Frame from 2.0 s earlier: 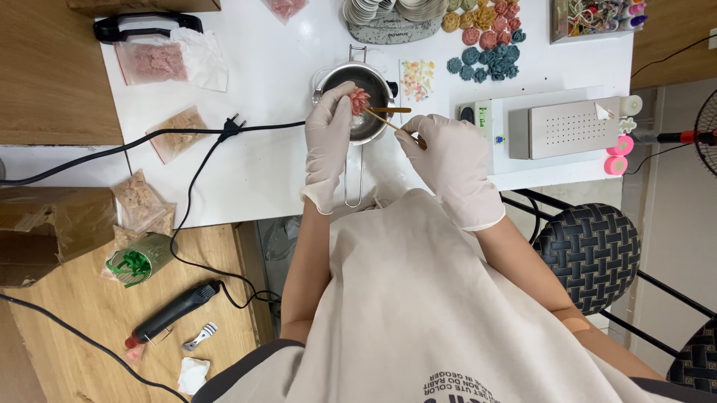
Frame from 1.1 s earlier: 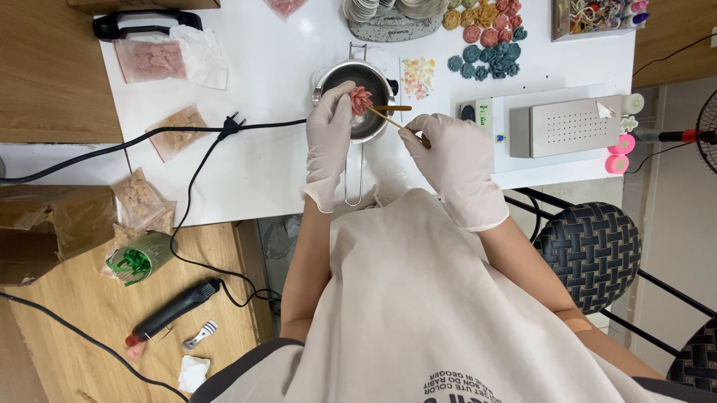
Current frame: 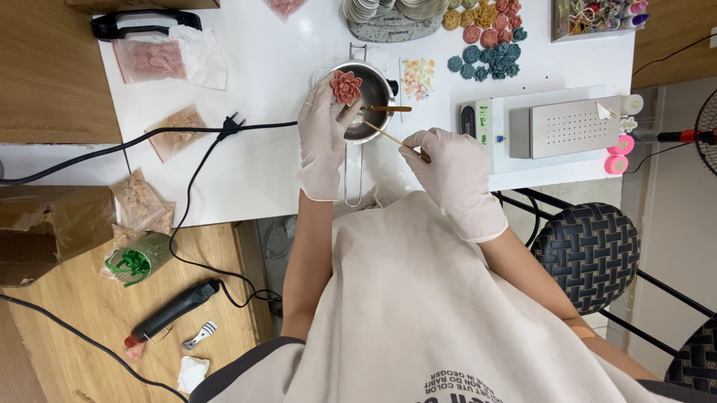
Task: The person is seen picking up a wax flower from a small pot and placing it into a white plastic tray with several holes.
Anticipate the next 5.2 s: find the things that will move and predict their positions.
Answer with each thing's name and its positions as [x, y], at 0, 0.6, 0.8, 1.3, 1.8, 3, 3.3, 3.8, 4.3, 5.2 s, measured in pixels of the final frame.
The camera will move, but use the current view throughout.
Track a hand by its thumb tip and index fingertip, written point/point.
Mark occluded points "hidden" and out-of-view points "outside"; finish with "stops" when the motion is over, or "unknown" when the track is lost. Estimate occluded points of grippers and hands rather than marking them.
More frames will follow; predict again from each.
pink wax flower: [346, 86] [356, 92] [358, 93] [361, 95] [362, 101] [362, 107] [360, 104] [362, 104] [360, 114] [361, 105]
thin wooden stick: [391, 138] [390, 118] [391, 117] [393, 120] stops
left hand: [327, 87]/[336, 75] [336, 93]/[344, 78] [339, 94]/[347, 80] [341, 94]/[350, 81] [347, 97]/[357, 88] [349, 95]/[363, 96] [343, 93]/[359, 90] [350, 97]/[360, 89] [349, 100]/[361, 106] [351, 102]/[357, 90]
right hand: [403, 150]/[412, 150] [401, 130]/[413, 131] [401, 129]/[413, 129] [402, 132]/[413, 131] [403, 133]/[406, 129] [399, 131]/[412, 135] [401, 136]/[408, 133] stops

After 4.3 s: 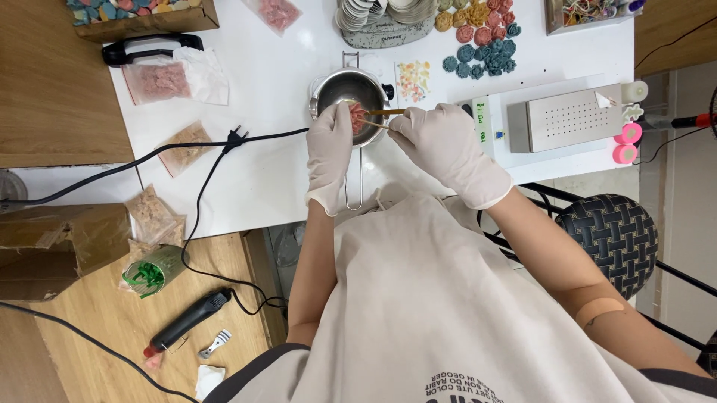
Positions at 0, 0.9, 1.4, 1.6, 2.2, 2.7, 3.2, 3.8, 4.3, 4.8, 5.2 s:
pink wax flower: [356, 116] [357, 108] [352, 101] [352, 101] [344, 90] [349, 91] [353, 92] [355, 93] [354, 92] [345, 97] [348, 99]
left hand: [344, 104]/[357, 109] [347, 106]/[352, 94] [343, 103]/[345, 88] [344, 103]/[344, 87] [334, 97]/[334, 78] [338, 96]/[339, 78] [343, 99]/[344, 79] [346, 99]/[348, 77] [346, 98]/[347, 78] [330, 97]/[337, 85] [331, 97]/[339, 86]

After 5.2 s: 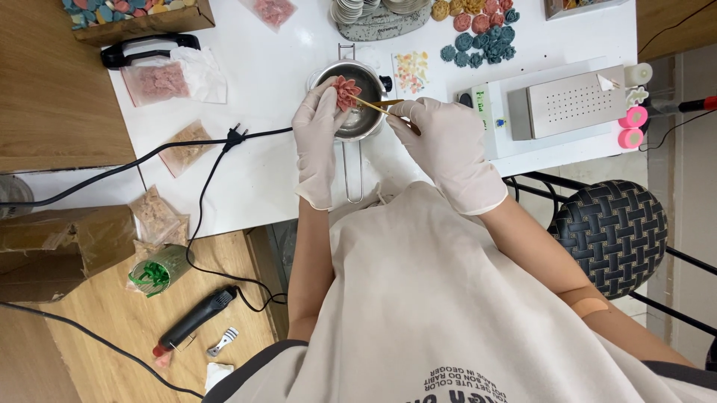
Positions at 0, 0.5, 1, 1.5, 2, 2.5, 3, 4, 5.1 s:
left hand: [329, 91]/[337, 80] [333, 91]/[340, 79] [341, 99]/[338, 81] [338, 101]/[332, 83] [340, 101]/[334, 82] [340, 100]/[336, 84] [338, 104]/[335, 88] [335, 99]/[339, 92] [342, 103]/[338, 88]
right hand: [390, 120]/[395, 113] [390, 121]/[396, 115] [384, 127]/[391, 124] [379, 125]/[385, 121] [381, 124]/[391, 127] [381, 128]/[392, 132] stops

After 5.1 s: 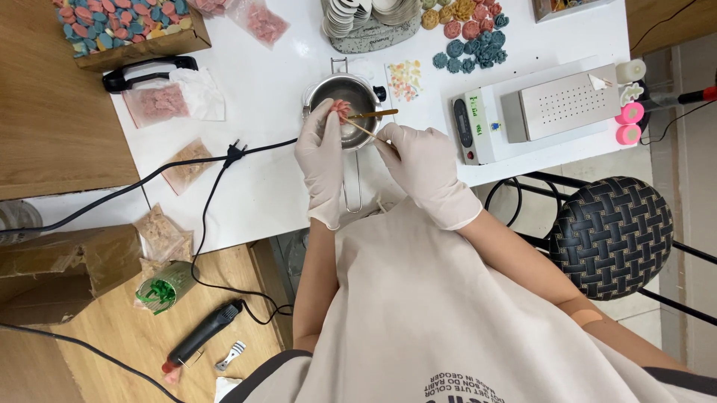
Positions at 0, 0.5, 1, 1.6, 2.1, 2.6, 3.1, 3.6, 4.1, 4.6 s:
thin wooden stick: [369, 132] [370, 131] [376, 129] [370, 130] [372, 130] [371, 132] [374, 128] [378, 131] [384, 133] [385, 129]
left hand: [333, 116]/[330, 101] [329, 114]/[326, 99] [316, 109]/[322, 99] [320, 108]/[325, 99] [326, 110]/[330, 99] [336, 115]/[333, 101] [317, 111]/[330, 104] [329, 108]/[341, 91] [333, 114]/[348, 103] [333, 114]/[347, 100]
right hand: [377, 143]/[385, 142] [378, 142]/[391, 141] [387, 140]/[400, 142] [379, 138]/[390, 140] [377, 138]/[387, 138] [378, 139]/[388, 143] [377, 135]/[389, 140] [383, 140]/[392, 140] [389, 143]/[395, 140] [392, 134]/[401, 137]

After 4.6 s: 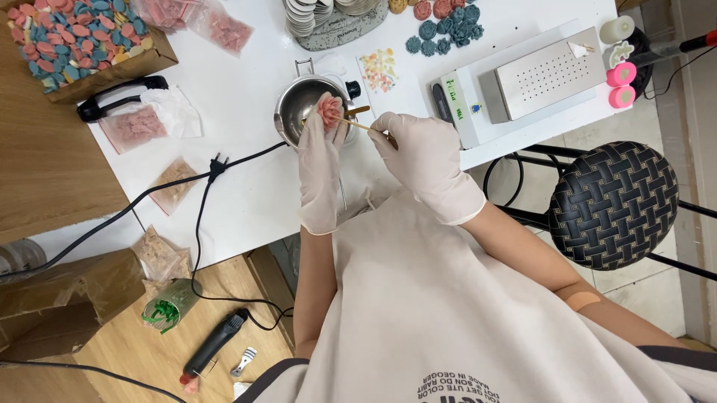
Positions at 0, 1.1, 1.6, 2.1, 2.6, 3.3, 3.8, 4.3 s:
pink wax flower: [330, 110] [330, 110] [331, 112] [331, 111] [327, 111] [301, 112] [313, 112] [321, 112]
left hand: [312, 116]/[326, 99] [321, 119]/[327, 100] [323, 121]/[329, 102] [324, 116]/[325, 95] [337, 115]/[321, 85] [283, 114]/[295, 91] [294, 110]/[310, 92] [302, 111]/[313, 89]
right hand: [372, 132]/[381, 133] [370, 132]/[381, 132] [370, 133]/[381, 134] [364, 134]/[377, 134] [362, 137]/[369, 128] [372, 130]/[388, 133] [357, 136]/[377, 137] [357, 135]/[378, 135]

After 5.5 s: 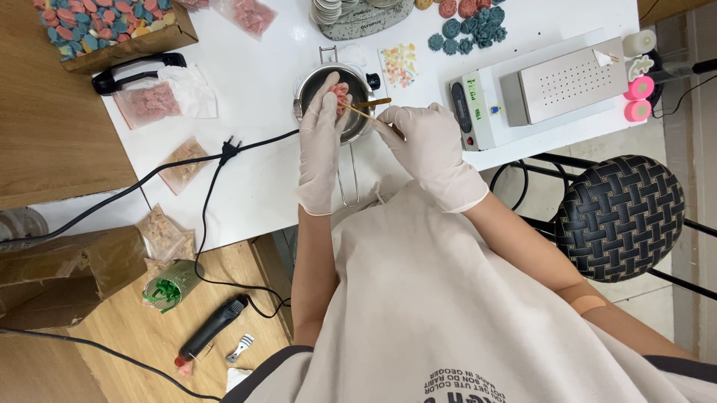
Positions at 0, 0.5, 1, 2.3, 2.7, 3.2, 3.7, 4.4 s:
pink wax flower: [339, 97] [320, 95] [334, 102] [323, 94] [370, 89] [484, 111] [522, 125] [549, 121]
thin wooden stick: [373, 120] [380, 118] [393, 98] [402, 101] [403, 101] [423, 120] stops
left hand: [329, 96]/[337, 77] [300, 93]/[316, 76] [344, 113]/[328, 68] [300, 91]/[324, 80] [347, 83]/[373, 74] [471, 92]/[487, 94] [527, 114]/[517, 109] [544, 137]/[567, 95]
right hand: [373, 125]/[389, 129] [393, 129]/[404, 129] [407, 120]/[410, 112] [405, 126]/[410, 125] [407, 127]/[415, 126] [563, 123]/[557, 115] [620, 88]/[625, 77] [607, 91]/[613, 86]

